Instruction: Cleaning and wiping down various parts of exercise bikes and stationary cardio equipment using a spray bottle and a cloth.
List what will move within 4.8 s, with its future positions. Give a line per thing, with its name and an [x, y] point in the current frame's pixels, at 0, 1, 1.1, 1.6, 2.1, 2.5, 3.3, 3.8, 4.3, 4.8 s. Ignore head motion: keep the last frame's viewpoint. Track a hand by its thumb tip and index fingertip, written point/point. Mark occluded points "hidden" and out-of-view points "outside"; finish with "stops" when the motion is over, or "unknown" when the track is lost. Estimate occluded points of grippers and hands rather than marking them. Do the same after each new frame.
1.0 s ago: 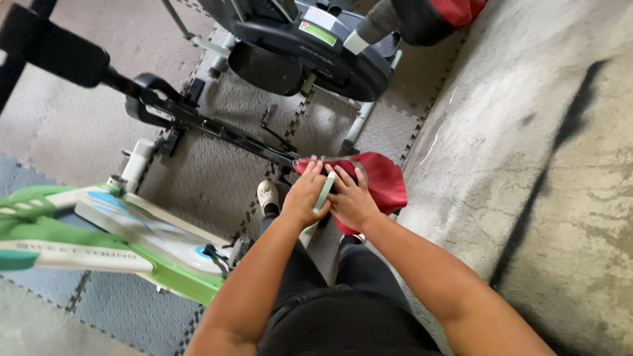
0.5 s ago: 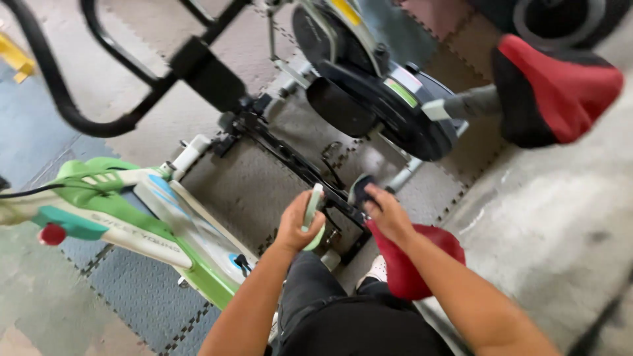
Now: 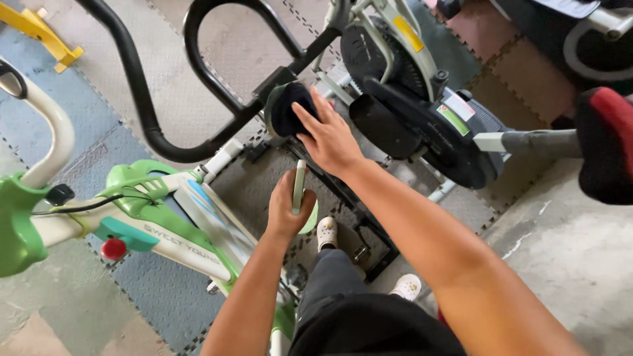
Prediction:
light green spray bottle: [302, 200] [289, 187] [291, 188] [313, 193] [294, 192] [301, 193] [294, 186] [271, 154] [268, 150] [266, 146]
navy and red cleaning cloth: [290, 110] [325, 113] [323, 126] [371, 124] [333, 110] [320, 114] [360, 109] [293, 87] [284, 76] [298, 84]
left hand: [309, 191]/[303, 169] [302, 175]/[294, 160] [305, 173]/[297, 160] [331, 164]/[318, 169] [308, 184]/[297, 171] [309, 186]/[301, 167] [300, 179]/[290, 160] [278, 160]/[268, 133] [274, 155]/[267, 128] [275, 155]/[268, 129]
right hand: [303, 138]/[301, 106] [310, 151]/[312, 121] [319, 164]/[315, 136] [375, 131]/[373, 120] [323, 144]/[318, 118] [320, 146]/[312, 121] [365, 117]/[361, 97] [264, 96]/[275, 83] [281, 100]/[282, 88] [264, 98]/[283, 96]

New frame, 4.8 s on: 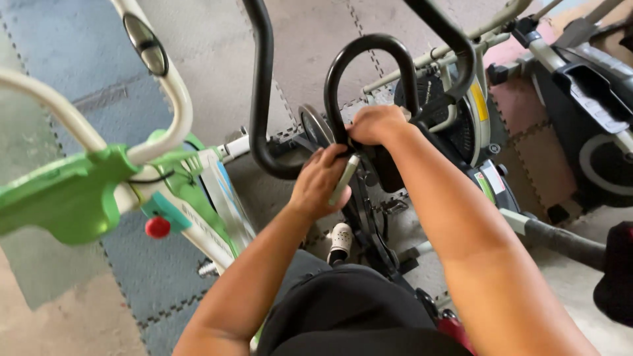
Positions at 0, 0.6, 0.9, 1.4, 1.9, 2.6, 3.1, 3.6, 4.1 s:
navy and red cleaning cloth: [381, 129] [394, 161] [399, 147] [424, 152] [399, 157] [391, 157] [381, 131] [371, 115] [379, 122]
right hand: [345, 130]/[359, 131] [386, 180]/[386, 159] [370, 155]/[366, 129] [411, 158]/[443, 129] [387, 181]/[391, 161] [385, 185]/[385, 165] [394, 149]/[394, 130] [361, 117]/[362, 103] [366, 126]/[367, 110]

